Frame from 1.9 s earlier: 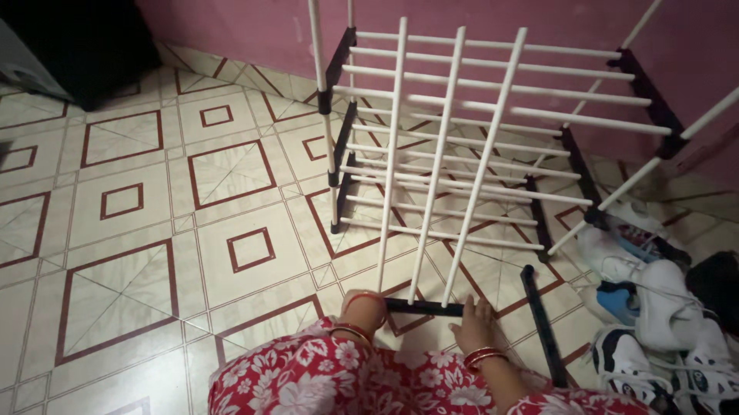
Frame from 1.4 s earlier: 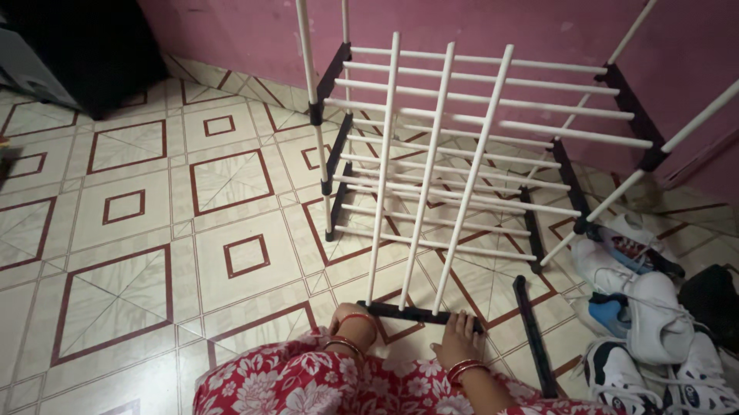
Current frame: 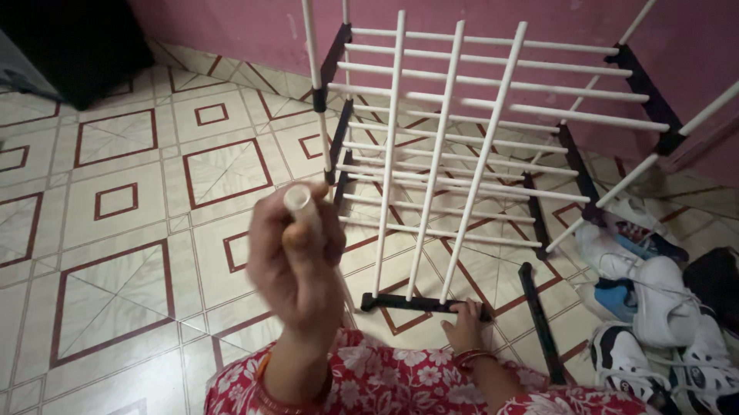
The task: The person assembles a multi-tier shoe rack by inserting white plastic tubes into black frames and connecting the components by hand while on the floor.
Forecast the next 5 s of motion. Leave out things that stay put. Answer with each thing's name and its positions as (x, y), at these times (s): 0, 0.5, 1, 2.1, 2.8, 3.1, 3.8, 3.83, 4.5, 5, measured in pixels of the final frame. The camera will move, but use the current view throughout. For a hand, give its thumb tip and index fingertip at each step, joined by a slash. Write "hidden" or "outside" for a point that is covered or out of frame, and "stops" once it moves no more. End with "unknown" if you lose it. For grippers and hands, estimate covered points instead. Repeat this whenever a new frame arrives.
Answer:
black frame bar with white tubes attached: (428, 204) (428, 204) (428, 204) (431, 189) (424, 203) (435, 206) (439, 200) stops
white plastic tube: (308, 236) (420, 206) (423, 196) (409, 216) (593, 168) (634, 242) (597, 218) (605, 219) (607, 216) (557, 203)
left hand: (304, 224)/(333, 192) (415, 223)/(411, 213) (440, 213)/(433, 205) (421, 241)/(419, 210) (425, 222)/(429, 228) (426, 225)/(427, 240) (431, 228)/(431, 241) stops
right hand: (441, 321)/(451, 305) (435, 326)/(448, 305) (432, 332)/(442, 310) (434, 304)/(446, 287) (543, 267)/(536, 253) (516, 278)/(519, 270) (489, 299)/(490, 291) (489, 299)/(491, 290) (490, 297)/(491, 290) (483, 295)/(484, 289)

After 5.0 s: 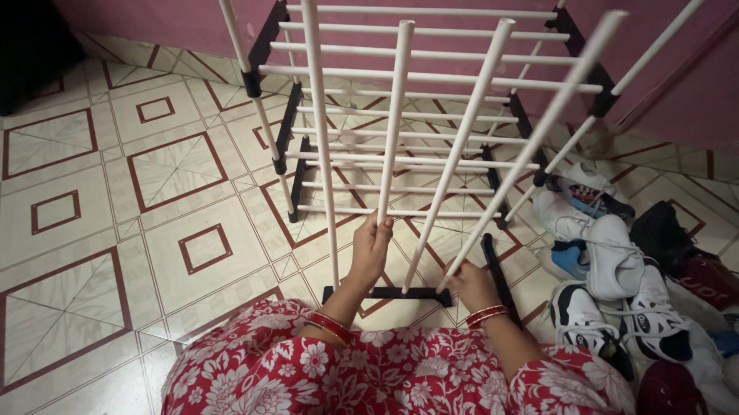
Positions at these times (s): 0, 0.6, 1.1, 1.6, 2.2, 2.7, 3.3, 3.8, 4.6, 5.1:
black frame bar with white tubes attached: (386, 193) (388, 192) (385, 195) (386, 201) (387, 203) (385, 205) (389, 208) (412, 207) stops
white plastic tube: (512, 179) (510, 177) (499, 186) (500, 202) (524, 196) (512, 214) (509, 226) (535, 212) (535, 225) (532, 223)
left hand: (389, 220)/(391, 231) (390, 221)/(394, 228) (388, 221)/(390, 229) (390, 223)/(393, 230) (390, 225)/(393, 230) (388, 227)/(390, 226) (390, 230)/(390, 234) (415, 225)/(412, 237) stops
right hand: (449, 277)/(449, 272) (460, 258)/(456, 249) (460, 242)/(460, 235) (554, 126)/(532, 152) (644, 63)/(590, 114) (643, 72)/(590, 105) (679, 39)/(616, 91) (719, 68)/(634, 126) (692, 103)/(644, 131) (685, 102)/(631, 114)

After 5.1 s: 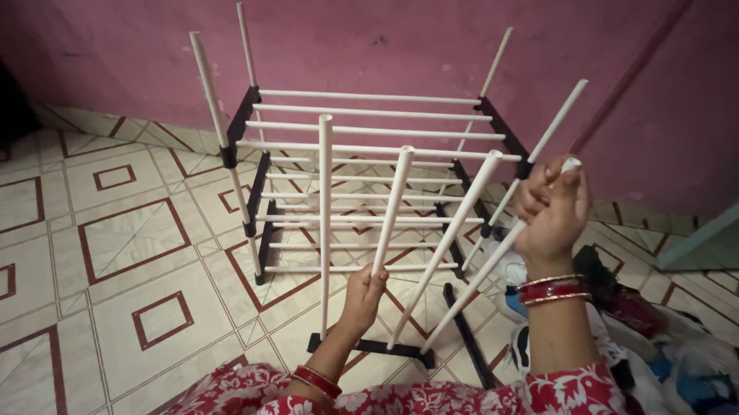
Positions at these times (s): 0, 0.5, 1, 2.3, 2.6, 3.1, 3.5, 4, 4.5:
white plastic tube: (486, 269) (482, 283) (476, 274) (484, 264) (490, 265) (484, 264) (485, 263) (481, 266) (472, 276)
left hand: (383, 270)/(384, 284) (387, 265)/(386, 278) stops
right hand: (581, 173)/(548, 181) (566, 172)/(536, 182) (561, 163)/(536, 175) (590, 154)/(559, 186) (595, 160)/(562, 186) (576, 177)/(548, 203) (578, 180)/(544, 193) (564, 191)/(534, 213) (511, 203)/(538, 188)

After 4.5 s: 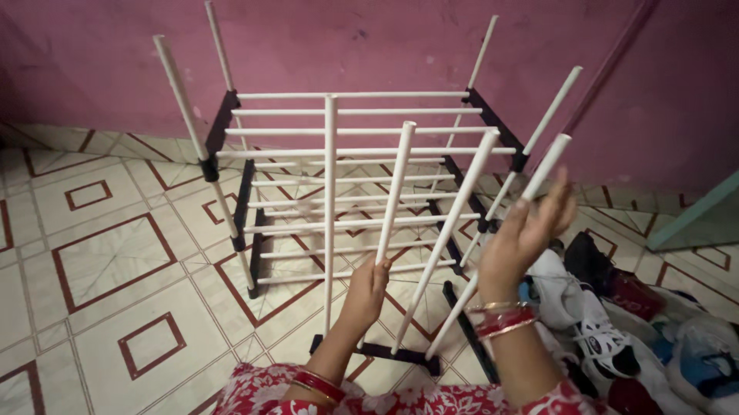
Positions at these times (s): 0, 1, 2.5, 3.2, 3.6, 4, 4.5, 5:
black frame bar with white tubes attached: (381, 254) (385, 254) (405, 249) (431, 260) (437, 265) (436, 266) (439, 274) (432, 262)
white plastic tube: (479, 274) (498, 256) (513, 259) (524, 262) (543, 274) (546, 286) (540, 292) (542, 273)
left hand: (386, 260)/(387, 276) (391, 258)/(392, 271) (384, 266)/(378, 256) (381, 274)/(381, 277) (384, 276)/(386, 277) (386, 277)/(386, 277) (394, 272)/(394, 275) (382, 277)/(381, 273)
right hand: (514, 196)/(540, 178) (492, 154)/(470, 167) (522, 167)/(497, 196) (464, 199)/(472, 169) (470, 213)/(453, 222) (468, 205)/(451, 215) (477, 217)/(461, 223) (455, 304)/(457, 285)

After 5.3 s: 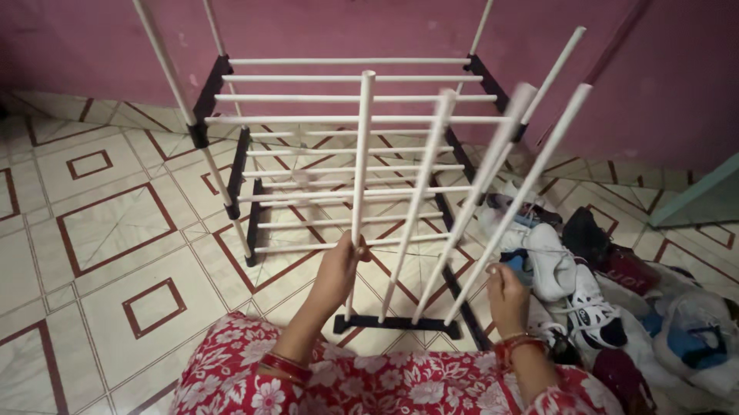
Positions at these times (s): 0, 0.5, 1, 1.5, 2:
black frame bar with white tubes attached: (408, 228) (403, 230) (404, 229) (411, 249) (411, 270)
white plastic tube: (506, 224) (496, 219) (493, 222) (514, 245) (500, 289)
black plastic frame bar: (466, 312) (467, 287) (550, 246) outside (628, 124)
left hand: (361, 246)/(359, 247) (361, 245)/(358, 244) (364, 244)/(362, 243) (371, 241)/(371, 212) (368, 247)/(368, 217)
right hand: (491, 277)/(487, 277) (465, 315)/(466, 307) (505, 274)/(528, 265) (734, 262)/(727, 245) (617, 110)/(583, 106)

